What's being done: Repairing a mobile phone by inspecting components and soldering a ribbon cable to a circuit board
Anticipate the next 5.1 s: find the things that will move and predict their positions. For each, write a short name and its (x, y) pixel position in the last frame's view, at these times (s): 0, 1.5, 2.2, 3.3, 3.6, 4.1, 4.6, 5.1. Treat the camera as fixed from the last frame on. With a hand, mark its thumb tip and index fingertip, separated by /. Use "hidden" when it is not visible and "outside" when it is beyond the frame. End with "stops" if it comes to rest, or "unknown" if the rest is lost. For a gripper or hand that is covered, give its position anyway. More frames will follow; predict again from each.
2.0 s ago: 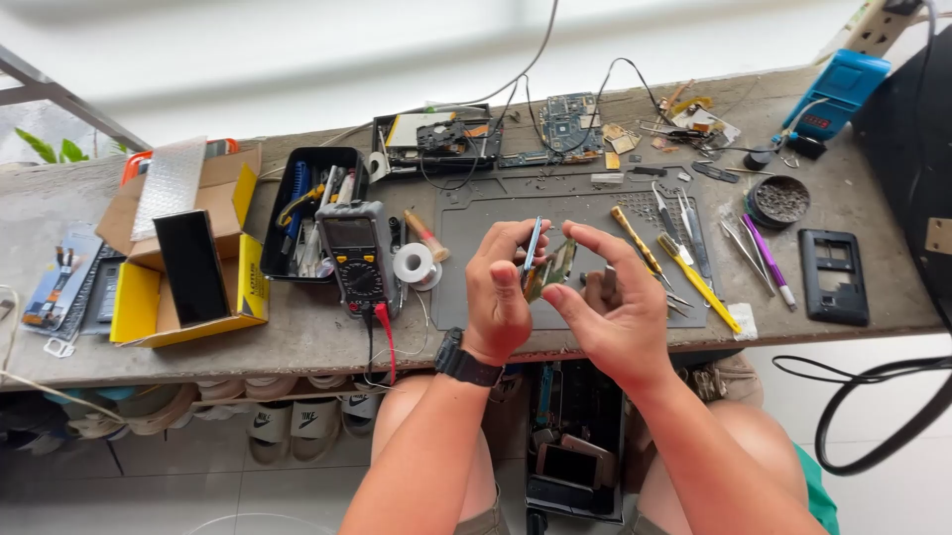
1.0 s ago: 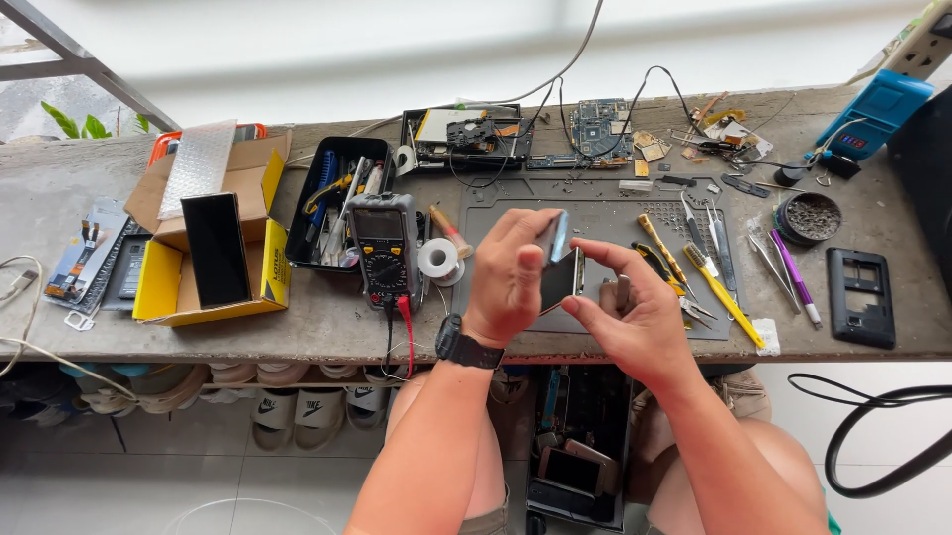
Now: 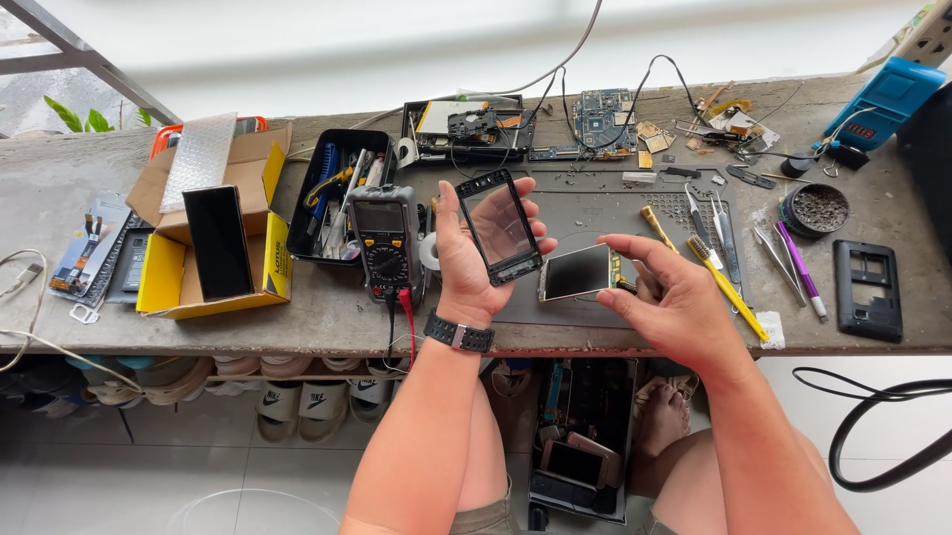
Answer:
black phone front frame with clear glass: (498, 226) (483, 221) (533, 250) (643, 316) (644, 313) (629, 304) (622, 302) (618, 301)
LCD screen with attached green circuit board: (579, 272) (570, 251) (528, 255) stops
silver metal scalpel tool: hidden hidden hidden (758, 268) (752, 271) (711, 273) (703, 270) (691, 269)
left hand: (440, 188)/(529, 184) (422, 183)/(509, 178) (496, 187)/(562, 197) (652, 250)/(673, 270) (650, 252)/(670, 267) (622, 235)/(650, 256) (619, 234)/(648, 253) (615, 234)/(645, 251)
right hand: (607, 295)/(613, 243) (579, 282)/(608, 239) (617, 280)/(613, 275) (715, 268)/(734, 262) (708, 270)/(726, 266) (671, 264)/(683, 256) (667, 262)/(677, 254) (657, 259)/(667, 254)

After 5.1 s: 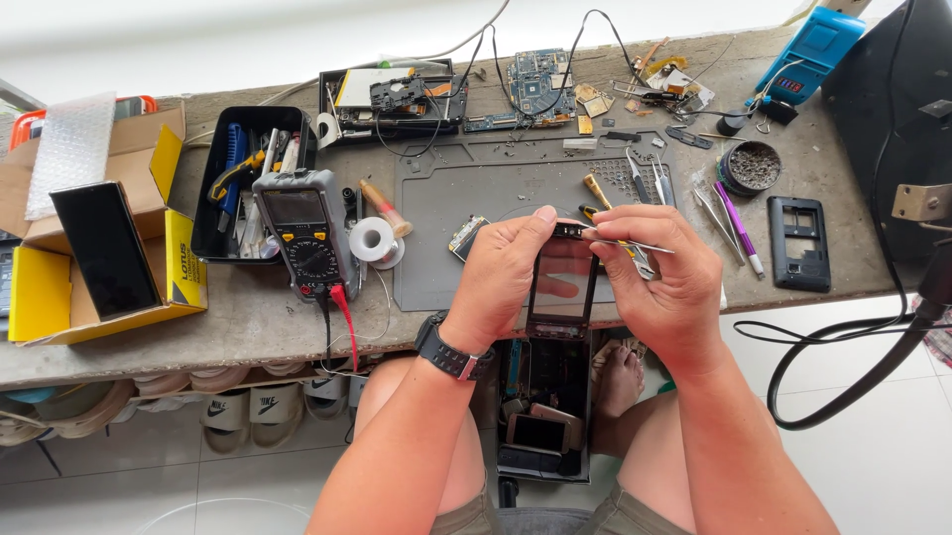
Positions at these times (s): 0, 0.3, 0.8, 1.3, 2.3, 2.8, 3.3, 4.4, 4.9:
silver metal scalpel tool: (631, 244) (619, 257) (612, 260) (621, 252) (613, 255) (563, 239) (611, 259) (559, 236) (605, 255)
left hand: (554, 210)/(585, 226) (560, 210)/(584, 229) (550, 206)/(572, 228) (555, 209)/(577, 224) (561, 215)/(575, 235) (544, 213)/(559, 228) (541, 215)/(568, 216) (535, 213)/(557, 215) (551, 223)/(572, 232)
right hand: (596, 236)/(606, 230) (591, 242)/(594, 238) (589, 247)/(589, 243) (593, 240)/(601, 233) (586, 240)/(589, 235) (572, 257)/(557, 254) (585, 247)/(590, 243) (569, 253)/(560, 252) (573, 247)/(573, 243)

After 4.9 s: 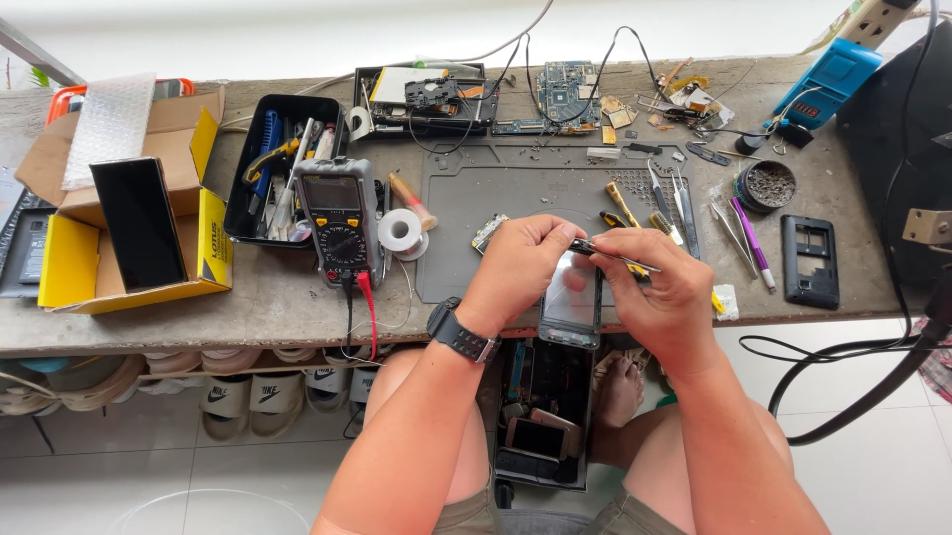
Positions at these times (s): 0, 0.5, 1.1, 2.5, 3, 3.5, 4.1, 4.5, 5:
black phone front frame with clear glass: (573, 294) (568, 302) (557, 298) (458, 246) (494, 295) (532, 309) (515, 273) (528, 259) (573, 242)
silver metal scalpel tool: (628, 260) (639, 242) (613, 243) (616, 211) (631, 217) (618, 236) hidden hidden hidden
gold precision screwdriver: (622, 205) (622, 205) (622, 205) (622, 205) (622, 205) (622, 205) (662, 192) (673, 202) hidden
yellow and black pliers: (628, 250) (628, 250) (628, 250) (628, 250) (628, 250) (627, 243) (626, 238) (685, 232) (685, 232)
left hand: (574, 227)/(594, 238) (568, 240)/(584, 242) (569, 240)/(571, 241) (444, 190)/(467, 186) (510, 202)/(533, 221) (551, 217)/(551, 225) (498, 185)/(506, 198) (497, 181)/(504, 192) (497, 182)/(500, 179)
right hand: (597, 250)/(597, 246) (607, 250)/(613, 235) (584, 244)/(581, 242) (569, 225)/(580, 211) (585, 223)/(597, 210) (576, 242)/(585, 233) (610, 247)/(616, 237) (552, 264)/(548, 232) (601, 231)/(594, 212)

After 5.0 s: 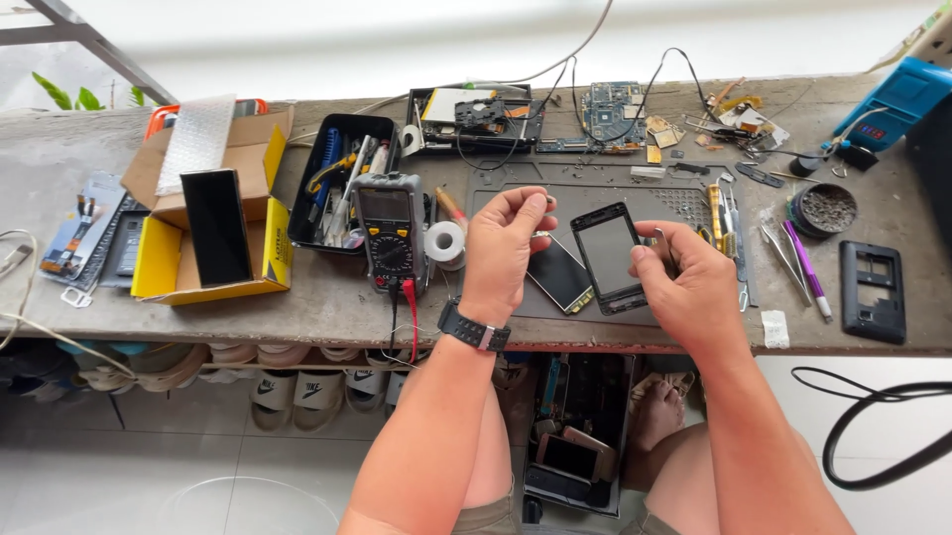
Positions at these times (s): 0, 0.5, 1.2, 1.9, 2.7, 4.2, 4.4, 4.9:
black phone front frame with clear glass: (613, 257) (616, 254) (622, 251) (623, 241) (577, 226) (584, 224) (579, 226) (590, 228)
left hand: (539, 196)/(543, 193) (489, 115)/(491, 126) (410, 106)/(416, 107) (546, 119)/(541, 112) (557, 218)/(566, 205) (550, 230)/(563, 213) (549, 231)/(564, 219) (565, 229)/(576, 220)
right hand: (643, 247)/(636, 228) (645, 244)/(639, 228) (651, 244)/(647, 224) (658, 234)/(654, 212) (650, 263)/(645, 241) (634, 252)/(630, 235) (624, 258)/(620, 241) (645, 262)/(637, 246)

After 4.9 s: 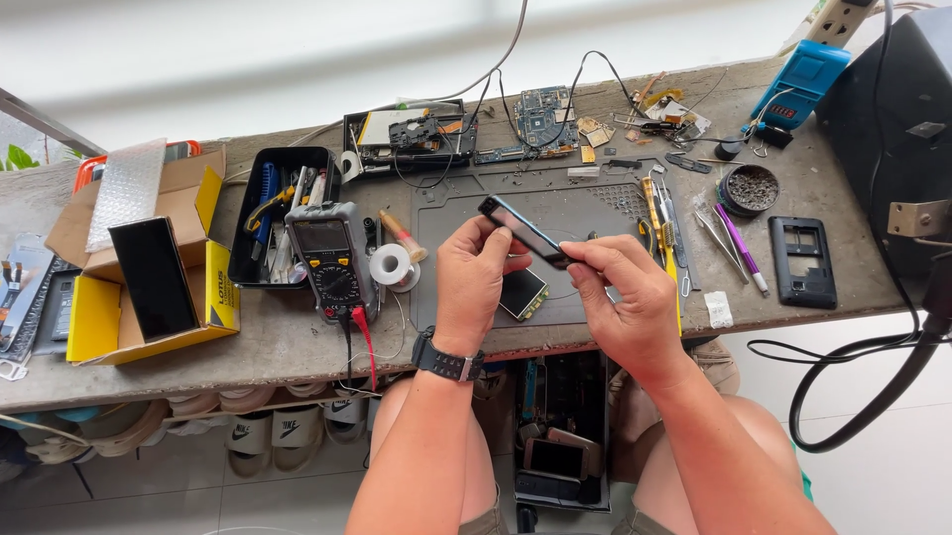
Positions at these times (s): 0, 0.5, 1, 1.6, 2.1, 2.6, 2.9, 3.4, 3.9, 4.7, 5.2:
black phone front frame with clear glass: (525, 232) (546, 214) (581, 242) (577, 242) (578, 242) (574, 241) (573, 232) (740, 284) outside hidden hidden
left hand: (506, 235)/(515, 225) (527, 230)/(534, 216) (559, 250)/(564, 237) (557, 250)/(560, 244) (555, 248)/(559, 241) (553, 248)/(559, 239) (551, 244)/(555, 231) (567, 277)/(573, 262) (621, 335)/(623, 325) (540, 283)/(541, 265) (488, 254)/(490, 240)
right hand: (577, 260)/(566, 245) (560, 266)/(553, 256) (614, 237)/(610, 221) (610, 240)/(610, 222) (607, 236)/(607, 220) (605, 238)/(604, 223) (598, 246)/(598, 224) (797, 317)/(803, 287) outside (760, 455)/(751, 434) (557, 310)/(559, 269)

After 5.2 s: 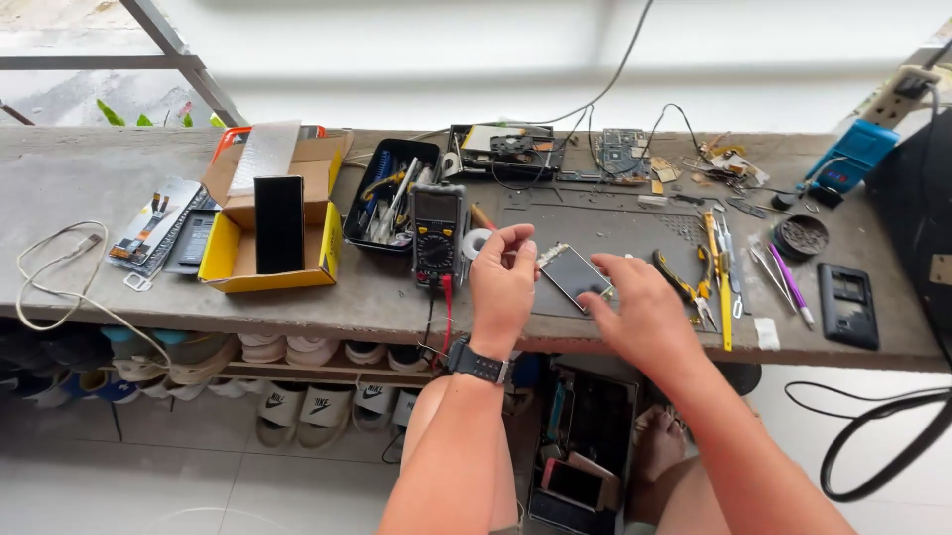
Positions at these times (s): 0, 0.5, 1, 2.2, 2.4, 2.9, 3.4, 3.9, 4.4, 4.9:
LCD screen with attached green circuit board: (576, 278) (558, 243) (588, 259) (587, 258) (602, 268) (638, 270) (653, 272) (631, 264) (618, 268) (616, 260)
left hand: (529, 244)/(531, 232) (486, 221)/(490, 212) (575, 295)/(577, 235) (566, 276)/(581, 234) (569, 274)/(606, 262) (589, 267)/(637, 290) (605, 275)/(651, 282) (597, 262)/(641, 266) (593, 251)/(630, 275) (592, 243)/(629, 262)
right hand: (589, 297)/(594, 259) (567, 277)/(591, 223) (585, 299)/(643, 235) (627, 274)/(644, 237) (655, 250)/(660, 234) (676, 235)/(698, 205) (692, 235)/(714, 209) (680, 219)/(680, 198) (660, 230)/(669, 203) (639, 242)/(665, 198)

